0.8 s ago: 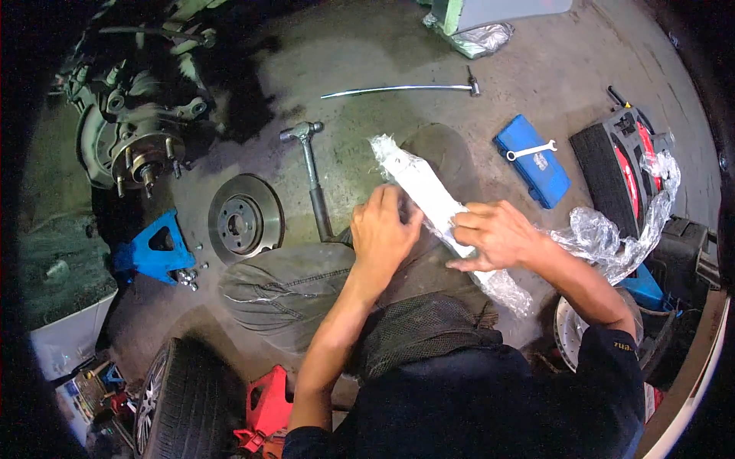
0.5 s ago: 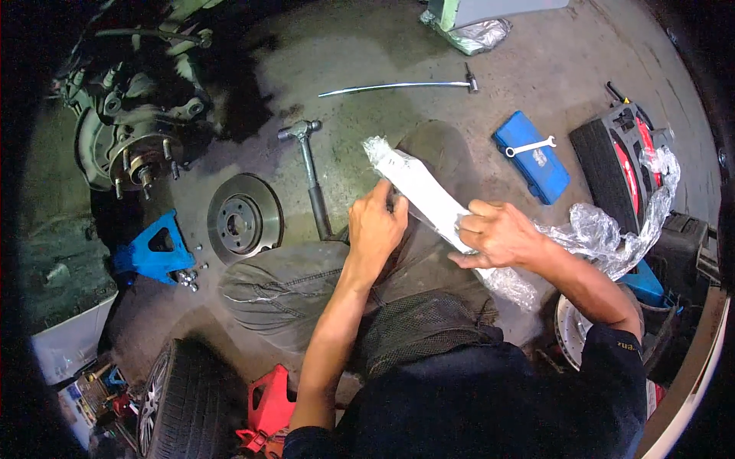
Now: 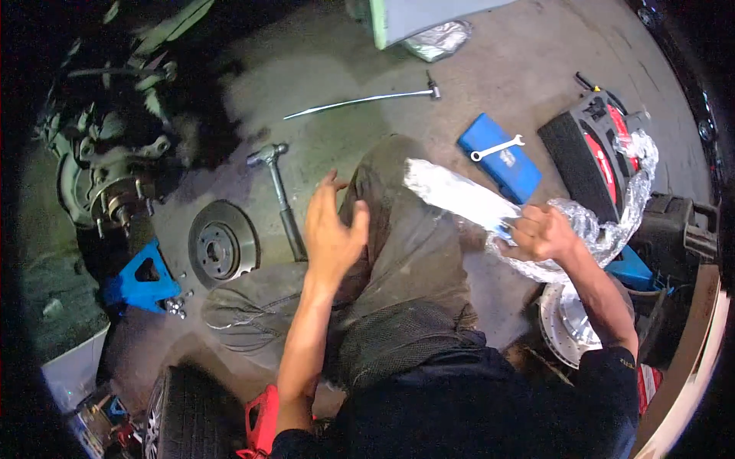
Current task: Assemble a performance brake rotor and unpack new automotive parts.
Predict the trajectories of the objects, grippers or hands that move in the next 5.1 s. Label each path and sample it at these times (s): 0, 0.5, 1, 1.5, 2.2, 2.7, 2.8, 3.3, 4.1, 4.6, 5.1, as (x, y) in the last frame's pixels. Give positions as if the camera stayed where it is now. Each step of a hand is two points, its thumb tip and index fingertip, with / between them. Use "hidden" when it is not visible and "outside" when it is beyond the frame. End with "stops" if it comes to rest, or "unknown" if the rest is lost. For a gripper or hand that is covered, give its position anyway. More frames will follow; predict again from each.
plastic-wrapped metal parts package: (496, 216) (400, 210) (431, 212) (444, 230) (385, 245) (333, 282) (308, 279) (267, 282) (311, 306) (271, 318) (264, 318)
left hand: (360, 211)/(341, 186) (397, 237)/(369, 207) (363, 187)/(354, 193) (278, 201)/(270, 194) (389, 251)/(379, 240) (380, 319)/(335, 264) (362, 316)/(320, 272) (319, 318)/(290, 318) (348, 338)/(321, 323) (289, 340)/(281, 354) (259, 333)/(254, 345)
right hand: (506, 236)/(528, 235) (436, 241)/(434, 220) (451, 241)/(449, 240) (481, 246)/(503, 248) (453, 274)/(417, 229) (396, 322)/(359, 272) (371, 314)/(340, 269) (348, 319)/(335, 281) (350, 328)/(357, 301) (299, 323)/(310, 316) (297, 307)/(262, 297)

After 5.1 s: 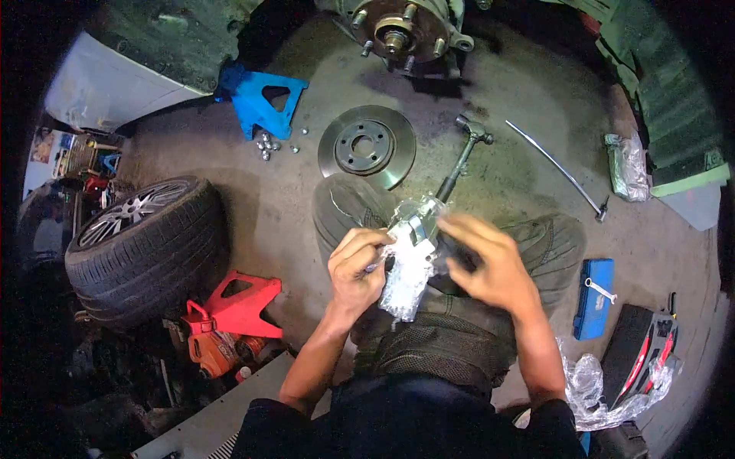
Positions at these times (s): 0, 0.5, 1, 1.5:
plastic-wrapped metal parts package: (411, 247) (392, 226) (415, 207) (412, 211)
silver metal control arm: hidden (434, 231) (473, 235) (544, 263)
left hand: (387, 251)/(377, 257) (368, 211)/(351, 219) (402, 185)/(378, 169) (320, 178)/(339, 171)
right hand: (452, 267)/(437, 232) (420, 245)/(432, 208) (464, 243)/(477, 224) (598, 296)/(614, 274)

